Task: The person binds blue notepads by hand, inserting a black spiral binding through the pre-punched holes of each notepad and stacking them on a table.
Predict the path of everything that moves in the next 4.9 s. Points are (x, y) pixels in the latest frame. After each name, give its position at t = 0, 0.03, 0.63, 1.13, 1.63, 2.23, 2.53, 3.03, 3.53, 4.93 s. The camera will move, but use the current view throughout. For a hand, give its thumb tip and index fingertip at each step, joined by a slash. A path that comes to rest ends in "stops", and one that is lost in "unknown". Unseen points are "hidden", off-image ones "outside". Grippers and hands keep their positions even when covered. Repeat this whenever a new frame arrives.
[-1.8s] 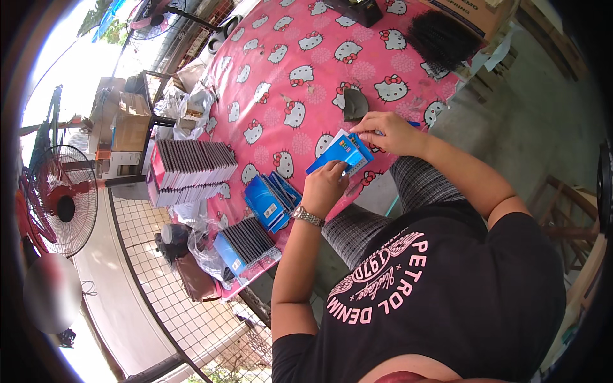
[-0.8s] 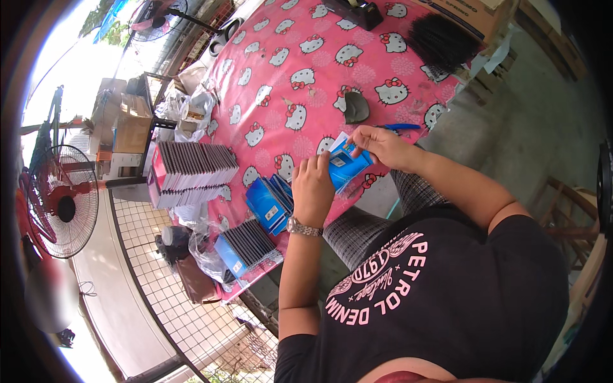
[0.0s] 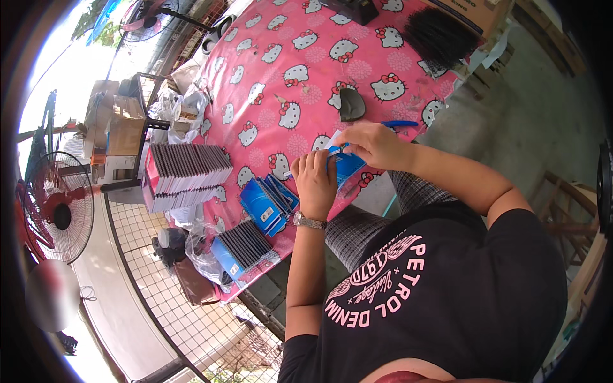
dark green curved tool: (351, 104) (351, 104) (347, 110) (342, 140) (338, 138) (348, 101) (359, 99) stops
blue-handled cutting pliers: (395, 125) (395, 125) (395, 125) (395, 125) (395, 125) (395, 125) (379, 142) (313, 187) (339, 169) (393, 133)
blue notepad: (318, 163) (318, 162) (316, 166) (331, 164) (330, 163) (325, 158) (324, 156) (324, 151) (279, 172) (256, 207)
blue notepad: (347, 164) (347, 164) (347, 164) (347, 164) (347, 164) (347, 164) (347, 164) (347, 164) (347, 164) (332, 160)
black spiral binding: (334, 155) (334, 154) (337, 160) (338, 160) (337, 160) (320, 148) (314, 142) (314, 142) (266, 169) hidden
left hand: (331, 159)/(328, 150) (332, 159)/(329, 149) (341, 162)/(335, 153) (340, 165)/(327, 154) (335, 166)/(322, 156) (310, 162)/(306, 157) (304, 167)/(298, 162) (307, 172)/(304, 167) (272, 195)/(266, 192) (345, 177)/(338, 170)
right hand: (346, 152)/(340, 145) (346, 152)/(339, 143) (355, 121)/(342, 110) (355, 150)/(338, 150) (348, 155)/(332, 145) (351, 118)/(342, 98) (389, 147)/(384, 120) (336, 192)/(320, 167) (354, 171)/(342, 153) (368, 106)/(358, 92)

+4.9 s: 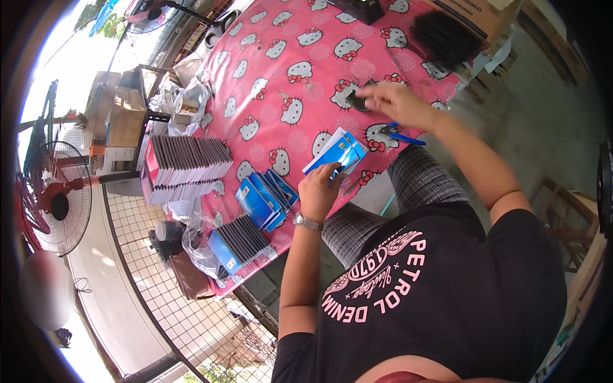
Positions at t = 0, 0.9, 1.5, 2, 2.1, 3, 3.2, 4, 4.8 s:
dark green curved tool: (361, 99) (361, 99) (361, 99) (354, 100) (354, 98) (331, 140) (326, 137) (345, 92) (345, 92)
blue-handled cutting pliers: (400, 134) (400, 134) (400, 134) (400, 134) (400, 134) (400, 134) (400, 134) (395, 134) (332, 177)
blue notepad: (333, 156) (315, 160) (314, 159) (318, 157) (322, 154) (321, 157) (318, 157) (315, 156) (317, 160)
black spiral binding: hidden (328, 150) (336, 141) (334, 146) (334, 147) (331, 155) (330, 152) (319, 136) (322, 141)
left hand: (345, 174)/(338, 166) (326, 154)/(317, 148) (333, 151)/(327, 140) (335, 155)/(333, 146) (333, 155)/(328, 147) (321, 164)/(309, 156) (320, 161)/(308, 154) (304, 160)/(303, 158) (314, 170)/(310, 164)
right hand: (371, 104)/(361, 90) (352, 136)/(338, 132) (341, 146)/(330, 129) (348, 115)/(347, 94) (353, 111)/(352, 92) (343, 143)/(323, 140) (339, 145)/(323, 137) (393, 136)/(383, 112) (337, 188)/(329, 172)

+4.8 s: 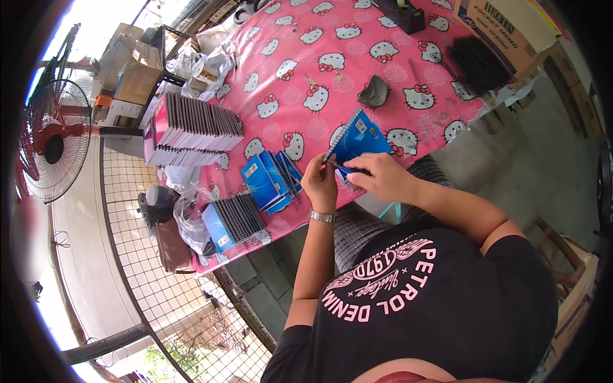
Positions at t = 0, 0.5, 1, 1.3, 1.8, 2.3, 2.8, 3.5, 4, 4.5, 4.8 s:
blue-handled cutting pliers: (349, 169) (416, 126) stops
blue notepad: (352, 146) (267, 182) (267, 177) (274, 171) hidden hidden hidden hidden hidden hidden hidden
stack of blue spiral notepads: (272, 181) (272, 181) (272, 179) (278, 174) (356, 141) (357, 158) (276, 181) (207, 225) stops
left hand: (328, 161)/(326, 154) (247, 158)/(240, 147) (251, 169)/(263, 171) (267, 166)/(268, 171) (335, 168)/(337, 115) (339, 181)/(354, 137) (278, 197)/(274, 150) (193, 227)/(202, 225) (190, 229)/(198, 229) (286, 193)/(275, 180) (363, 171)/(363, 160)
right hand: (352, 182)/(345, 165) (367, 138)/(367, 110) (278, 180)/(291, 159) (278, 174)/(290, 162) (356, 187)/(386, 129) (353, 181)/(396, 138) (285, 198)/(290, 132) (196, 236)/(216, 206) (201, 244)/(222, 213) (436, 73)/(441, 67) (445, 71)/(443, 67)

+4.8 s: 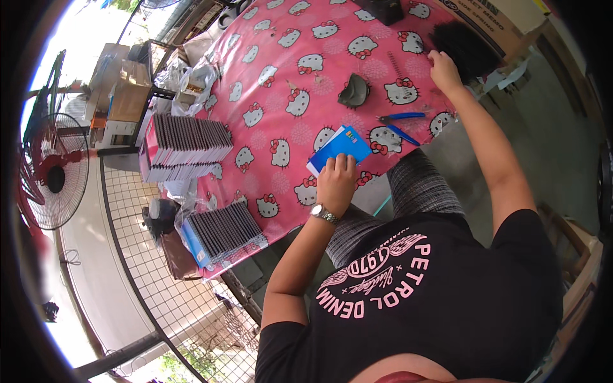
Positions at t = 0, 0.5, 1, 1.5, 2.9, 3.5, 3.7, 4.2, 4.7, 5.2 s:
dark green curved tool: (353, 91) (353, 91) (353, 91) (353, 91) (334, 137) (316, 144) (317, 142) (356, 104) stops
blue-handled cutting pliers: (397, 124) (397, 124) (397, 124) (397, 124) (397, 124) (397, 124) (397, 124) (396, 137) (318, 176) (386, 132)
blue notepad: (340, 150) (317, 160) (315, 163) (314, 164) (324, 159) (322, 159) (322, 158) (320, 147) (320, 143) (273, 178)
black spiral binding: hidden hidden (336, 155) (333, 155) (329, 158) (325, 158) (325, 156) (311, 137) (310, 137) (261, 183)
left hand: (350, 171)/(349, 160) (325, 158)/(319, 144) (329, 160)/(327, 151) (330, 160)/(325, 152) (319, 167)/(307, 158) (314, 165)/(304, 156) (311, 164)/(303, 156) (299, 161)/(295, 157) (301, 167)/(300, 161) (271, 194)/(264, 196)
right hand: (432, 61)/(430, 57) (368, 124)/(357, 118) (348, 149)/(341, 144) (348, 156)/(340, 150) (346, 150)/(330, 143) (334, 152)/(315, 146) (330, 151)/(313, 142) (398, 147)/(394, 122) (323, 185)/(313, 163) (379, 136)/(382, 123)

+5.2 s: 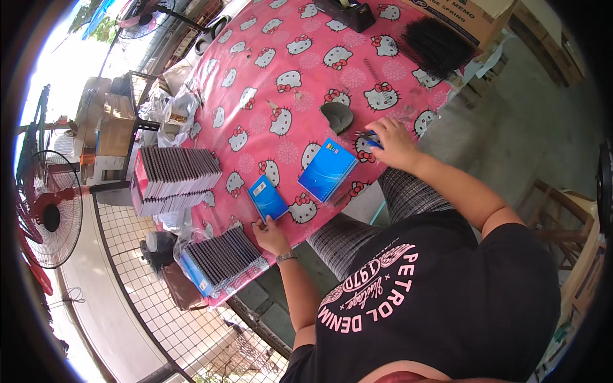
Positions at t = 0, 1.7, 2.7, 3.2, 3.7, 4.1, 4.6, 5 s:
dark green curved tool: (337, 117) (337, 117) (336, 126) (334, 159) (321, 151) (315, 156) (359, 101) (369, 88)
blue notepad: (328, 169) (312, 171) (308, 177) (319, 174) (325, 170) (324, 171) (322, 165) (324, 163)
black spiral binding: hidden (332, 162) (323, 175) (323, 172) (328, 169) (327, 170) (313, 155) (313, 155)
left hand: (268, 215)/(261, 217) (332, 165)/(322, 153) (325, 179)/(316, 171) (317, 179)/(306, 171) (311, 180)/(305, 171) (312, 180)/(302, 171) (300, 177)/(295, 172) (302, 176)/(297, 171)
right hand: (367, 145)/(369, 131) (342, 153)/(329, 141) (349, 140)/(333, 133) (347, 164)/(326, 160) (336, 167)/(314, 164) (328, 172)/(309, 168) (375, 149)/(365, 113) (389, 137)/(377, 104)

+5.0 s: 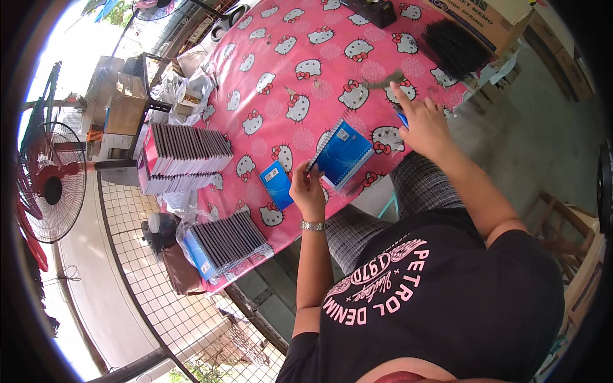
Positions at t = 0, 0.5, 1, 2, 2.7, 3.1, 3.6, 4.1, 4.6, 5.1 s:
dark green curved tool: (385, 81) (396, 41) (396, 41) (396, 41) (396, 41) (396, 41) (354, 98) (350, 148) (338, 135) (329, 147)
blue-handled cutting pliers: (404, 121) (337, 175) (405, 113) (411, 113) stops
blue notepad: (337, 151) (338, 147) (274, 192) (276, 186) stops
blue notepad: (348, 160) (348, 160) (348, 160) (341, 152) (331, 159) (332, 155) (325, 161) (336, 160) stops
black spiral binding: (326, 145) (323, 140) (276, 188) hidden hidden hidden hidden hidden hidden hidden
left hand: (313, 165)/(308, 160) (312, 173)/(307, 165) (253, 180)/(251, 171) (334, 153)/(332, 141) (344, 159)/(339, 151) (346, 164)/(343, 154) (343, 169)/(336, 161) (341, 169)/(328, 160) (323, 171)/(313, 164) (322, 171)/(314, 162)
right hand: (403, 130)/(393, 97) (341, 191)/(325, 166) (389, 127)/(388, 107) (358, 158)/(351, 132) (369, 153)/(350, 148) (374, 82)/(359, 75) (366, 110)/(350, 103) (365, 157)/(344, 154) (352, 154)/(329, 153) (346, 157)/(322, 159)

